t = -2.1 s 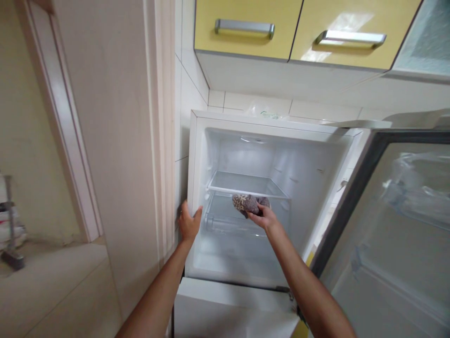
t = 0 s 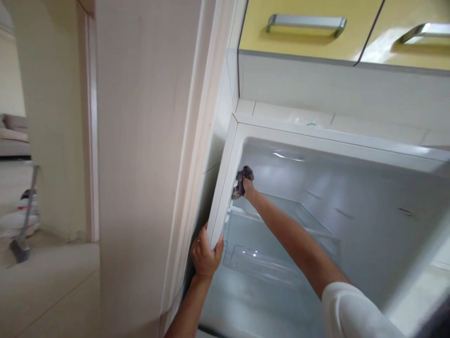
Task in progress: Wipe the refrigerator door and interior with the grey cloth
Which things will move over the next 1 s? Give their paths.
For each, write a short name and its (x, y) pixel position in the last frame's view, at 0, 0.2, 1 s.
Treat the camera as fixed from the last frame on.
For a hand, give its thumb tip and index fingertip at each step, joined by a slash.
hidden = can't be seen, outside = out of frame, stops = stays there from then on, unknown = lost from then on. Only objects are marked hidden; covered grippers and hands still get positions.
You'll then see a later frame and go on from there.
grey patterned cloth: hidden (240, 188) (249, 176)

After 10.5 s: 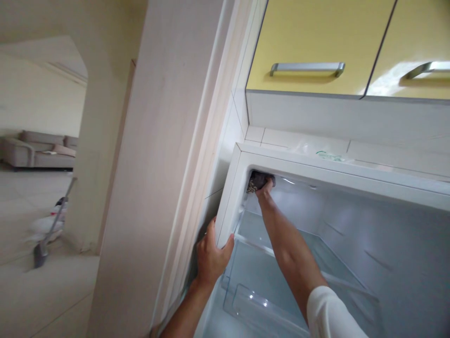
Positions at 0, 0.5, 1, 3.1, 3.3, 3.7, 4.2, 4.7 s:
grey patterned cloth: (260, 181) (276, 201) (298, 229) hidden hidden hidden hidden hidden
left hand: (228, 232)/(216, 217) (228, 232)/(214, 217) (228, 232)/(213, 217) (232, 233)/(213, 214) (234, 233)/(212, 215) (246, 260)/(213, 244) unknown

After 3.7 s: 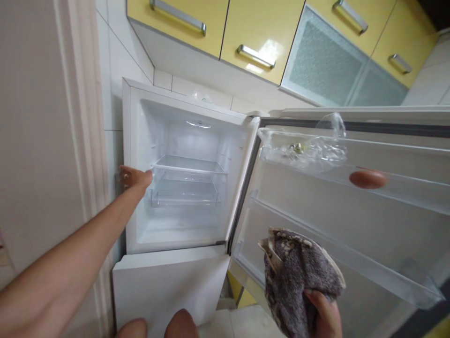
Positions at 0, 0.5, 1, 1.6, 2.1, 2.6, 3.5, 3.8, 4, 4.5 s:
grey patterned cloth: (299, 280) (272, 271) (236, 273) (194, 285) (200, 307) (198, 311) outside outside outside outside
white upper refrigerator door: (345, 211) (345, 211) (345, 211) (345, 211) (331, 212) (318, 214) (268, 208) (238, 204) (212, 201) (193, 160)
left hand: (152, 169)/(125, 167) (245, 290)/(254, 293) (244, 311)/(216, 257) (193, 283)/(174, 271) (209, 301)/(190, 283) (207, 308)/(188, 288) outside/(75, 334) outside outside outside
right hand: (304, 284)/(300, 267) (274, 273)/(274, 259) (272, 306)/(254, 251) outside/(399, 298) unknown

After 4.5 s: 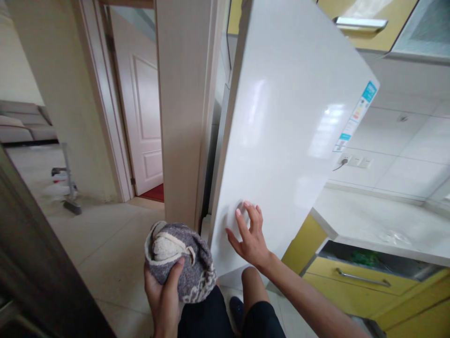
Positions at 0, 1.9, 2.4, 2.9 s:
grey patterned cloth: (179, 260) (236, 263) (255, 264) (276, 247)
white upper refrigerator door: (285, 141) (286, 156) stops
left hand: (179, 256)/(157, 247) (233, 256)/(217, 246) (251, 261)/(235, 248) (275, 241)/(256, 234)

